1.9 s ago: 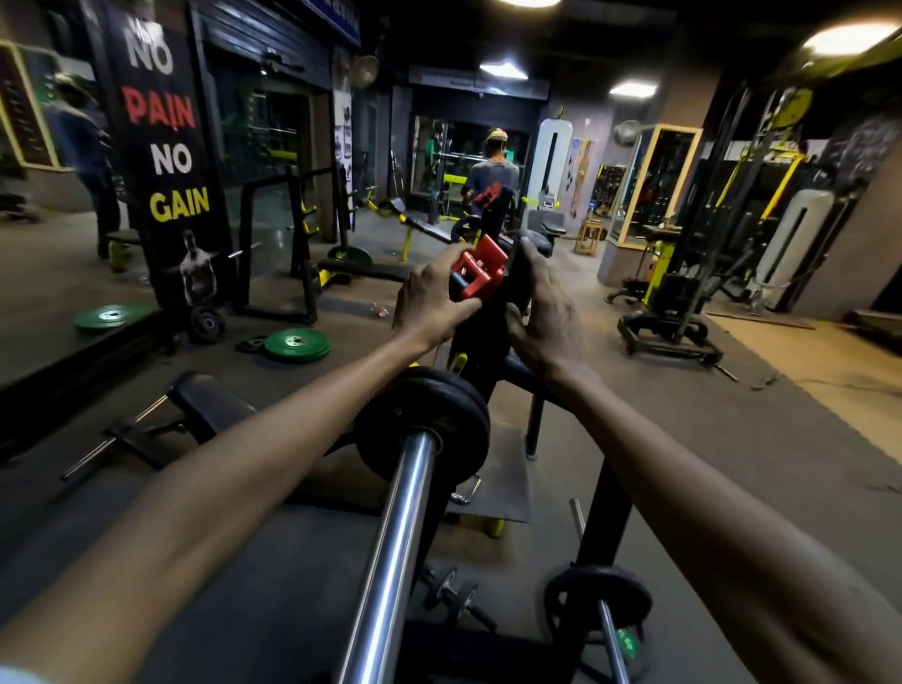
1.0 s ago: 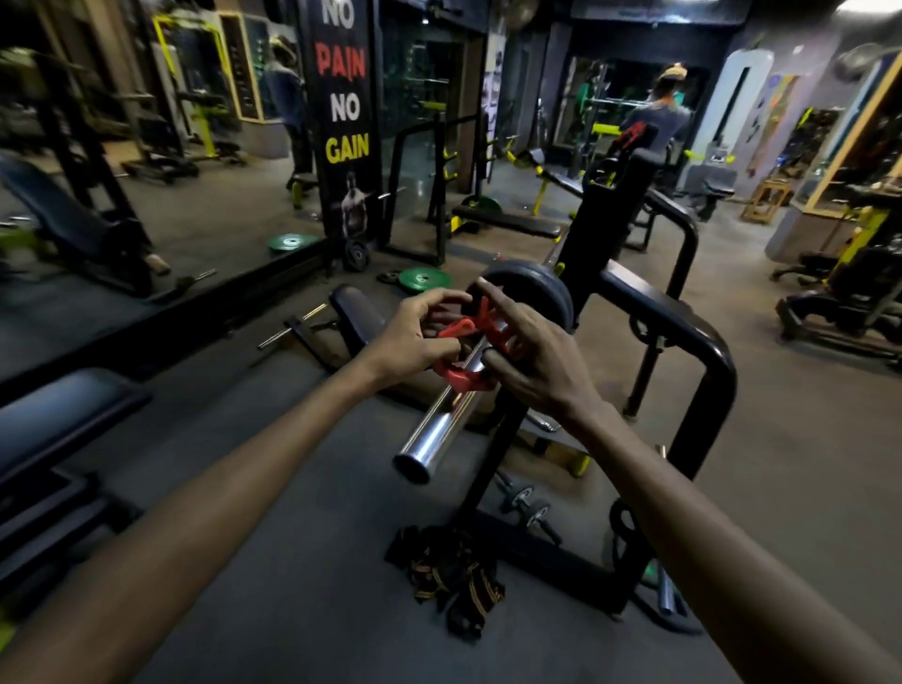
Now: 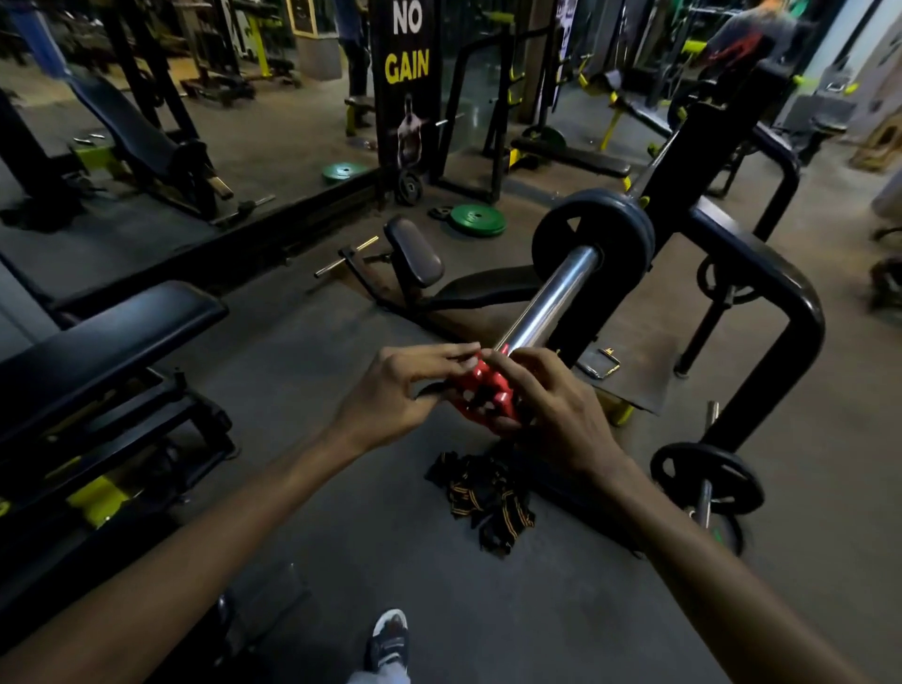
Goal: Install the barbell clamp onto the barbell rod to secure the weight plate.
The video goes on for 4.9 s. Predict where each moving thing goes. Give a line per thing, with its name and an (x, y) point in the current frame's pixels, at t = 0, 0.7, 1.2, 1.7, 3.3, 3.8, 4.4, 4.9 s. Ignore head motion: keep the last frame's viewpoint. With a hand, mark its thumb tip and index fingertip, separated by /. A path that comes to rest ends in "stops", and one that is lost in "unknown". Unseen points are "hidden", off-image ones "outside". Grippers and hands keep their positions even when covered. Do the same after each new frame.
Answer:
red barbell clamp: (488, 389) (519, 344) (569, 292) (588, 264) (605, 263) (599, 259) (591, 255) (600, 259)
left hand: (450, 392)/(471, 351) (479, 343)/(501, 312) (522, 295)/(549, 266) (559, 254)/(583, 225) (588, 236)/(593, 182) unknown
right hand: (487, 410)/(500, 343) (503, 392)/(520, 297) (563, 319)/(587, 254) (593, 271)/(602, 220) (639, 252)/(619, 278) unknown

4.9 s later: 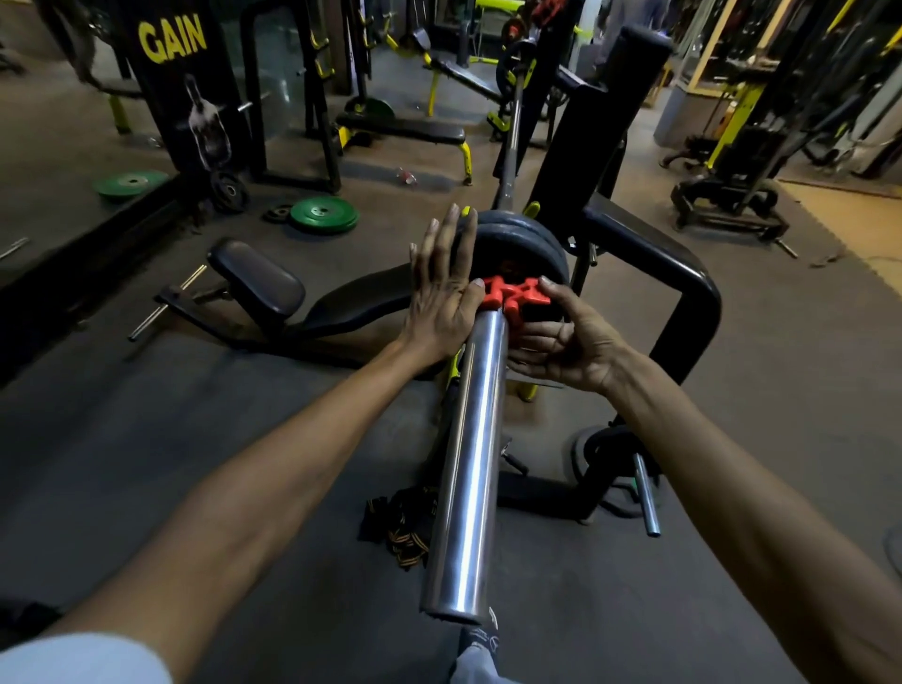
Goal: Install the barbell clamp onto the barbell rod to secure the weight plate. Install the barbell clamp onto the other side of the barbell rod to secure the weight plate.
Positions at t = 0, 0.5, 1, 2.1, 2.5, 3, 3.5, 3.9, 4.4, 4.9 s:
red barbell clamp: (513, 299) (510, 298) (511, 301) (505, 300) (488, 299) (488, 299) hidden hidden hidden hidden
left hand: (476, 280)/(467, 223) (473, 278)/(461, 222) (474, 278)/(465, 220) (471, 283)/(454, 227) (594, 332)/(591, 309) (740, 428)/(714, 403) (838, 489)/(813, 468) (870, 487)/(843, 477) (895, 407)/(865, 410) (876, 311)/(856, 311)
right hand: (534, 288)/(508, 336) (534, 288)/(505, 334) (536, 295)/(506, 333) (528, 306)/(509, 335) (618, 361)/(611, 380) (796, 462)/(773, 479) outside outside outside (894, 326)/(887, 330)

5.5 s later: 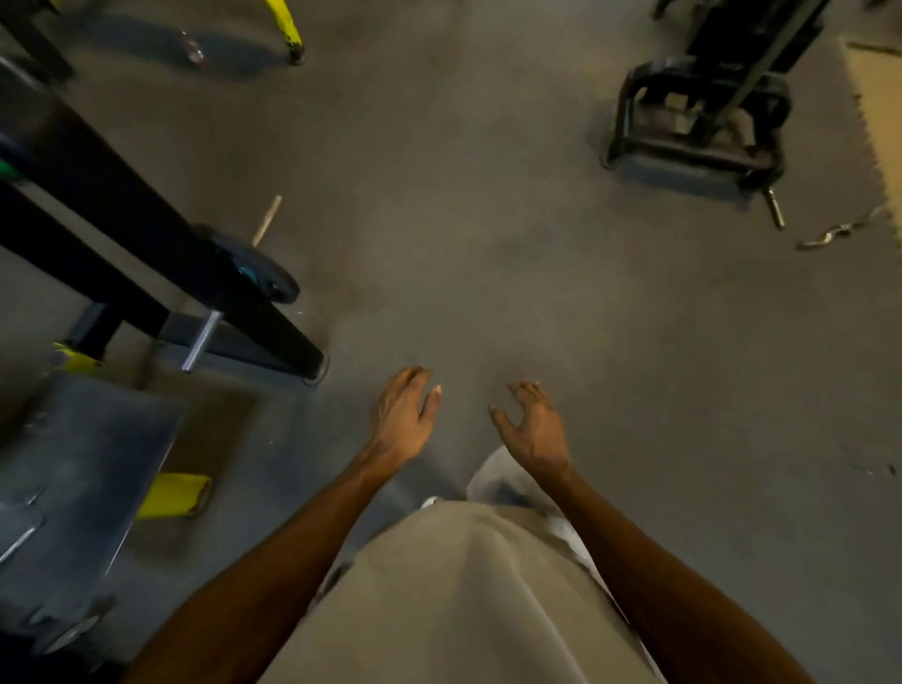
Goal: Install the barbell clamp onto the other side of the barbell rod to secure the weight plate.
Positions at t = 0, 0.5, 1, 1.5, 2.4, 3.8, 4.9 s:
left hand: (435, 391)/(424, 382) (403, 172)/(387, 193) (296, 71)/(296, 105) (172, 15)/(159, 40) outside outside outside
right hand: (493, 410)/(513, 392) (446, 181)/(456, 171) (333, 70)/(335, 62) outside outside outside outside

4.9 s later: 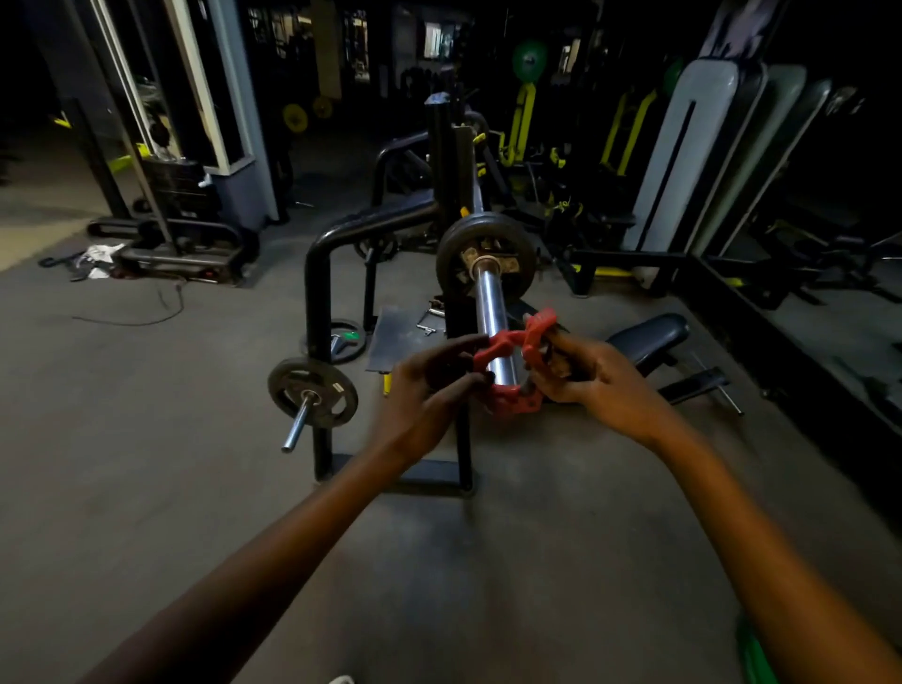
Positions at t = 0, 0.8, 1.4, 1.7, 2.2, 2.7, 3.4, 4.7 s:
red barbell clamp: (514, 365) (498, 399) (489, 321) (481, 280) (484, 262) (500, 255) (499, 261) (508, 269)
left hand: (476, 373)/(479, 339) (463, 422)/(474, 374) (472, 350)/(484, 310) (475, 299)/(480, 276) (480, 242)/(463, 206) (495, 252)/(473, 212) (491, 244)/(470, 215) (496, 248)/(495, 213)
right hand: (537, 378)/(519, 328) (533, 428)/(517, 363) (504, 306)/(505, 303) (497, 270)/(506, 284) (492, 251)/(506, 263) (522, 273)/(511, 236) (503, 291)/(516, 252) (516, 270)/(507, 282)

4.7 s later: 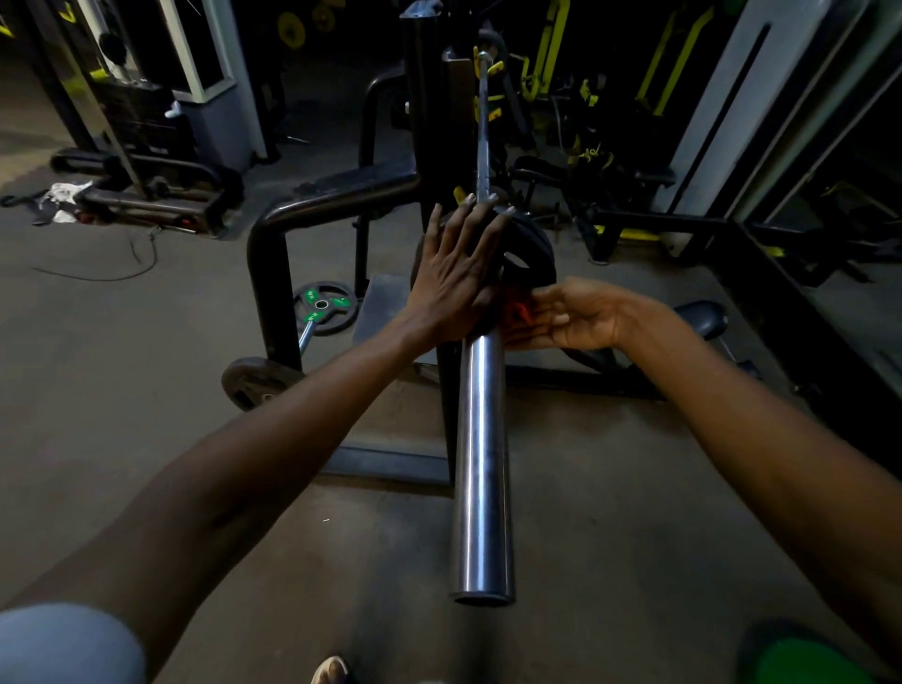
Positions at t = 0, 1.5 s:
left hand: (498, 266)/(500, 210) (479, 274)/(466, 216)

